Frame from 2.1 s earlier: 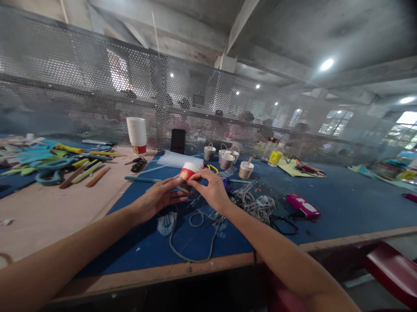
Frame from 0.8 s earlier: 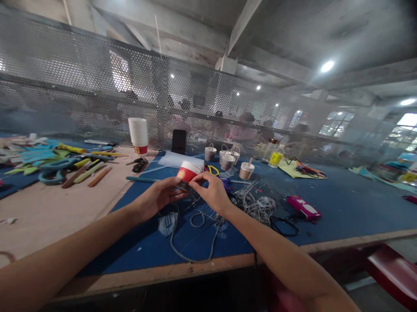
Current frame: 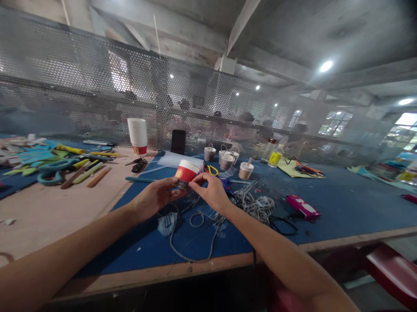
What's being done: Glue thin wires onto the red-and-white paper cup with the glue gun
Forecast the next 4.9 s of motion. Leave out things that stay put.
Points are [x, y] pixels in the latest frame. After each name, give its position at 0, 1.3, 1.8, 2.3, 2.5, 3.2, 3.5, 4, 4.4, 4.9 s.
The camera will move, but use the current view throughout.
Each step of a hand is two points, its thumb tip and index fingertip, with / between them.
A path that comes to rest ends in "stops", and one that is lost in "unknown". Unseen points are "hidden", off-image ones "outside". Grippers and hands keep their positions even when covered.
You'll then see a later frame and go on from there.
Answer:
left hand: [178, 182]/[184, 179] [176, 181]/[180, 179] [176, 181]/[181, 177] [175, 179]/[182, 175] [175, 177]/[182, 175] [181, 183]/[182, 170] [181, 181]/[182, 171] [177, 178]/[174, 170] [175, 176]/[171, 170] [180, 181]/[181, 179]
right hand: [190, 183]/[192, 185] [189, 183]/[193, 184] [189, 183]/[194, 184] [191, 181]/[195, 180] [196, 174]/[198, 167] [196, 174]/[199, 174] [196, 174]/[199, 175] [190, 180]/[195, 175] [185, 192]/[185, 190] [204, 176]/[204, 171]

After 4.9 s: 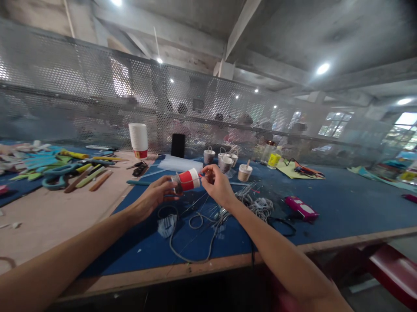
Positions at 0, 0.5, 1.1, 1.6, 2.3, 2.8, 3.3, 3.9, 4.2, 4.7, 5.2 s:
red-and-white paper cup: [186, 180] [190, 187] [194, 197] [191, 186] [184, 178] [180, 175] [180, 175] [184, 178] [187, 181] [182, 171] [175, 159]
blue hot glue gun: hidden hidden hidden hidden [224, 187] [225, 180] [220, 160] [216, 165] [214, 166] [214, 164] [181, 180]
left hand: [179, 183]/[180, 181] [182, 186]/[183, 173] [186, 192]/[191, 186] [182, 184]/[186, 178] [175, 179]/[178, 172] [170, 177]/[175, 171] [170, 178]/[174, 170] [174, 179]/[177, 171] [177, 180]/[181, 173] [171, 173]/[174, 164] [166, 167]/[171, 163]
right hand: [202, 179]/[203, 173] [201, 176]/[201, 174] [203, 173]/[202, 173] [205, 173]/[202, 172] [225, 185]/[234, 191] [224, 180]/[232, 187] [223, 166]/[223, 168] [211, 172]/[208, 173] [209, 174]/[207, 170] [208, 177]/[203, 173] [174, 202]/[167, 193]

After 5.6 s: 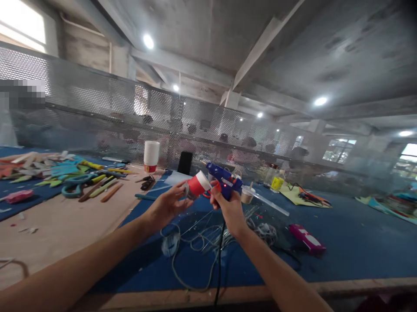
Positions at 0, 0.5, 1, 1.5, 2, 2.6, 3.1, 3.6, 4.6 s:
red-and-white paper cup: [197, 185] [194, 194] [192, 194] [191, 188] [190, 193] [191, 188] stops
blue hot glue gun: [225, 180] [212, 193] [210, 195] [206, 200] [207, 199] [204, 203] stops
left hand: [186, 190]/[192, 180] [189, 195]/[192, 186] [190, 203]/[190, 187] [184, 195]/[188, 182] [188, 200]/[187, 186] [182, 192]/[186, 182] stops
right hand: [214, 187]/[212, 185] [204, 201]/[204, 199] [203, 202]/[202, 202] [202, 206]/[202, 207] [203, 205]/[203, 208] [200, 210]/[201, 209] [198, 212]/[204, 215] stops

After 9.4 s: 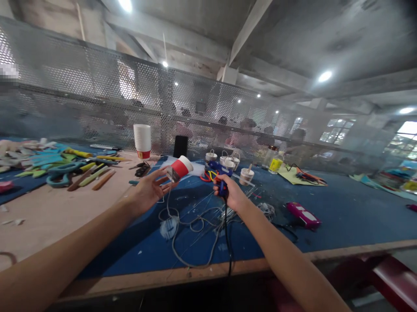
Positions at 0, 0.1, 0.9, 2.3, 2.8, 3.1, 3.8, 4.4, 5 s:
red-and-white paper cup: [180, 169] [179, 169] [182, 169] [189, 171] [188, 172] [188, 172] [189, 173] [191, 176] [192, 177]
blue hot glue gun: [221, 174] [222, 175] [221, 186] stops
left hand: [167, 173]/[170, 169] [167, 173]/[169, 168] [169, 174]/[172, 167] [177, 178]/[180, 168] [179, 179]/[179, 168] [178, 178]/[180, 168] [179, 178]/[185, 170] [181, 179]/[187, 171] [181, 180]/[187, 173]
right hand: [217, 176]/[216, 180] [216, 177]/[217, 181] [211, 189]/[222, 194] [186, 194]/[187, 198] [192, 187]/[191, 196] [192, 189]/[192, 197] stops

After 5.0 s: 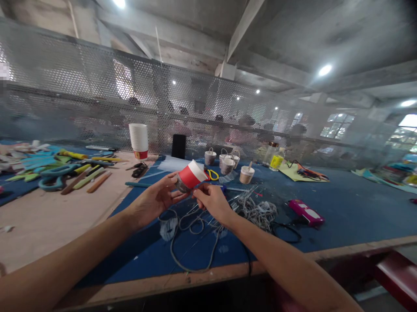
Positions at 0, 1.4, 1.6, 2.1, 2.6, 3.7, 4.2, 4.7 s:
left hand: [178, 180]/[185, 173] [176, 177]/[183, 176] [175, 176]/[183, 176] [179, 180]/[189, 178] [184, 188]/[185, 172] [183, 185]/[180, 174] [185, 187]/[187, 178] [185, 188]/[182, 176]
right hand: [193, 190]/[194, 198] [192, 189]/[201, 182] [194, 187]/[206, 172] [193, 188]/[198, 181] [196, 185]/[200, 181] [194, 189]/[195, 188] [189, 196]/[187, 196] [187, 198]/[185, 196]

